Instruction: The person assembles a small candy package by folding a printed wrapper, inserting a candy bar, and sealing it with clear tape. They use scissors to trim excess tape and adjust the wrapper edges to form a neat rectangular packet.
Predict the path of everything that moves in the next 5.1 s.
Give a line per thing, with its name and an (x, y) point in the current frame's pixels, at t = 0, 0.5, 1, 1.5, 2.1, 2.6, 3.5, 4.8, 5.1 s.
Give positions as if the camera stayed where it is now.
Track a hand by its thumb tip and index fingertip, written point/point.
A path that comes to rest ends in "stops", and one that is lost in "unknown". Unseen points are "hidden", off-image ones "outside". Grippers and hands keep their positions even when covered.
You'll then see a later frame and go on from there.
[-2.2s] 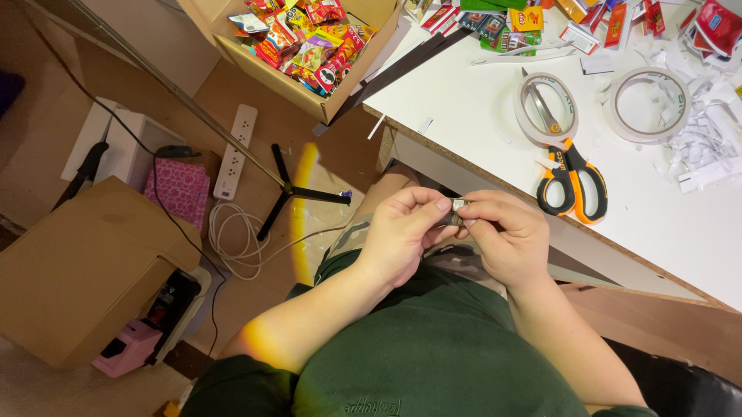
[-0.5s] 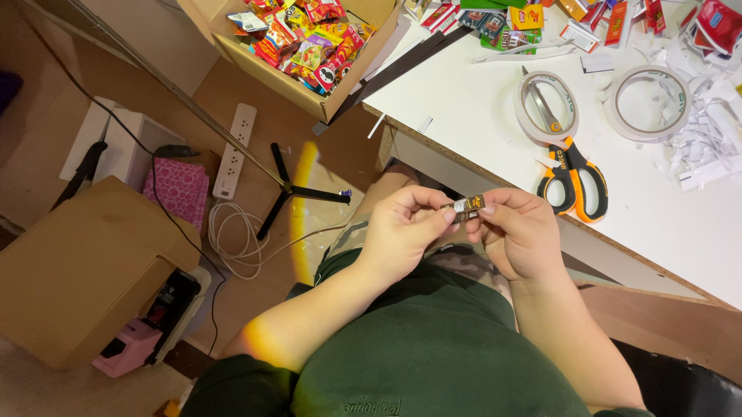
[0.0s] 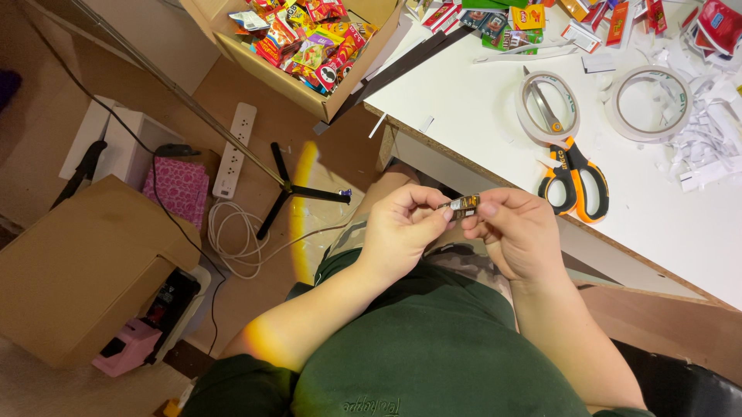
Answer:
small brown printed wrapper: (464, 206) (461, 204) (459, 209) (455, 208) (459, 202) (448, 207) (450, 219) (452, 214) (449, 222)
left hand: (446, 215)/(440, 205) (442, 199)/(445, 200) (451, 212)/(454, 211) (446, 206)/(444, 205) (441, 209)/(446, 192) (442, 202)/(437, 185) (442, 213)/(444, 189) (443, 218)/(448, 176) (440, 213)/(439, 167)
right hand: (481, 205)/(478, 203) (479, 204)/(477, 201) (465, 209)/(469, 206) (463, 210)/(474, 196) (472, 198)/(485, 192) (452, 213)/(461, 197) (469, 208)/(465, 198) (456, 213)/(457, 211) (460, 214)/(457, 215)

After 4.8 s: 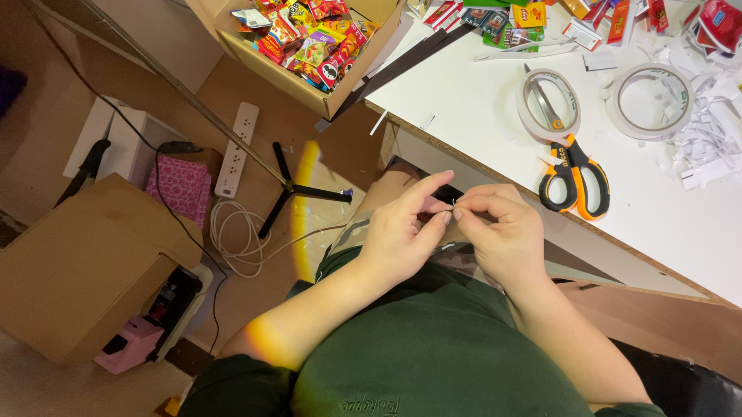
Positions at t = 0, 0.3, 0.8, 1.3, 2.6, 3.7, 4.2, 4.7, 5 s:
small brown printed wrapper: (452, 213) (450, 220) (443, 227) (450, 205) (441, 202) (434, 193) (434, 192) (437, 193) (444, 190)
left hand: (444, 217)/(448, 174) (440, 211)/(440, 166) (441, 214)/(441, 166) (456, 240)/(443, 163) (455, 217)/(454, 187) (432, 195)/(445, 176) (432, 193)/(448, 179) (439, 197)/(447, 186) (447, 209)/(455, 196)
right hand: (457, 212)/(457, 209) (461, 213)/(457, 214) (452, 217)/(450, 220) (467, 197)/(467, 205) (456, 205)/(445, 204) (432, 228)/(436, 209) (433, 226)/(438, 216) (419, 236)/(432, 199) (424, 237)/(442, 210)

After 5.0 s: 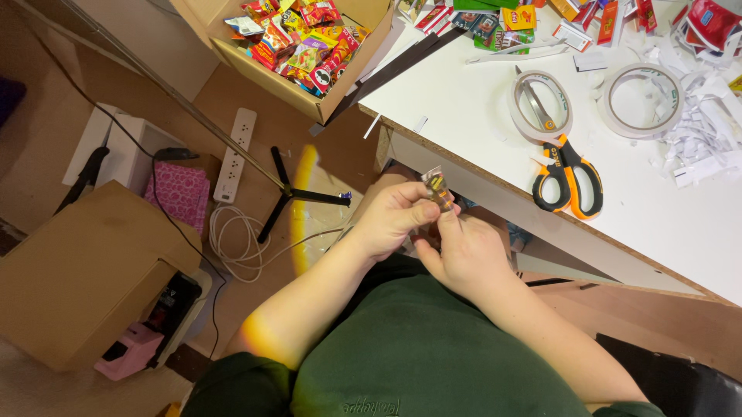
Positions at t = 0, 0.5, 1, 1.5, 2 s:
small brown printed wrapper: (437, 190) (429, 189) (435, 207) (419, 183) (409, 179)
left hand: (441, 208)/(448, 195) (430, 194)/(440, 184) (430, 215)/(437, 195) (423, 199)/(427, 174) (417, 181)/(419, 184)
right hand: (418, 237)/(436, 210) (419, 233)/(432, 211) (444, 219)/(444, 217) (430, 191)/(428, 185) (428, 140)/(426, 117)

